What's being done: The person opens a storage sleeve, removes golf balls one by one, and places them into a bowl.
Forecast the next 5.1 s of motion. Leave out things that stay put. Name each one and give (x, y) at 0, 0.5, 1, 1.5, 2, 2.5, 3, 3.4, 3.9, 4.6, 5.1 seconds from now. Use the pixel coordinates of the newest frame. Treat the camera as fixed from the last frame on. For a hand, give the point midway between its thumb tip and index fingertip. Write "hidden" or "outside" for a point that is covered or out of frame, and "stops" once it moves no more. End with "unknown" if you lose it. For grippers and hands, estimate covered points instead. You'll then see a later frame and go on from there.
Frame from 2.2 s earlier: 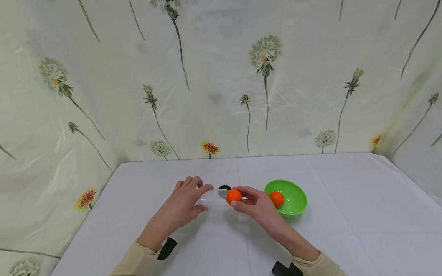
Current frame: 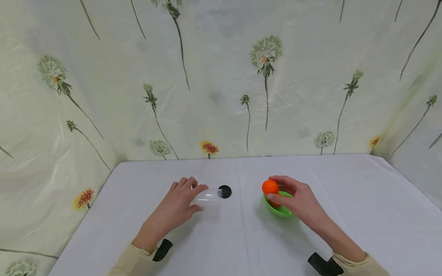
orange golf ball: (270, 188) (284, 189) (291, 193) (291, 198) (291, 203) stops
right hand: (274, 185) (288, 186) (294, 190) (295, 197) (295, 196) (294, 187) (274, 188) (263, 191) (250, 193) (239, 194) (236, 193)

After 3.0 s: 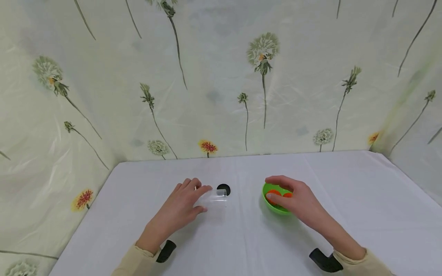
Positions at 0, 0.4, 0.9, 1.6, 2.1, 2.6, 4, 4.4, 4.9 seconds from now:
blue golf ball: hidden hidden hidden hidden hidden hidden (227, 196) (237, 193) (251, 188)
right hand: (273, 186) (261, 189) (249, 192) (237, 192) (234, 192) (232, 192) (235, 190) (244, 189) (258, 184)

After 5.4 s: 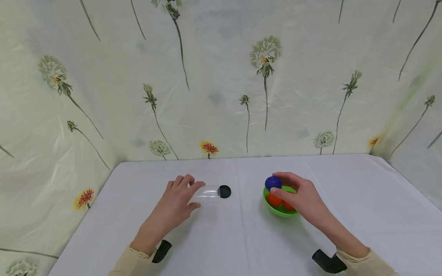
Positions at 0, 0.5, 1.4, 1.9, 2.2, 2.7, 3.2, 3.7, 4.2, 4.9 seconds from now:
clear plastic storage tube: (199, 192) (198, 193) (199, 194) (201, 194) (201, 194) (199, 192) (193, 184) (189, 179) (190, 179) (193, 178)
blue golf ball: (273, 184) (284, 184) (284, 188) (282, 192) stops
left hand: (211, 194) (210, 195) (211, 196) (212, 196) (213, 196) (211, 190) (206, 181) (201, 176) stops
right hand: (278, 180) (287, 180) (288, 185) (290, 182) (290, 181) (293, 177) (303, 176) (316, 179) (323, 186) (325, 190)

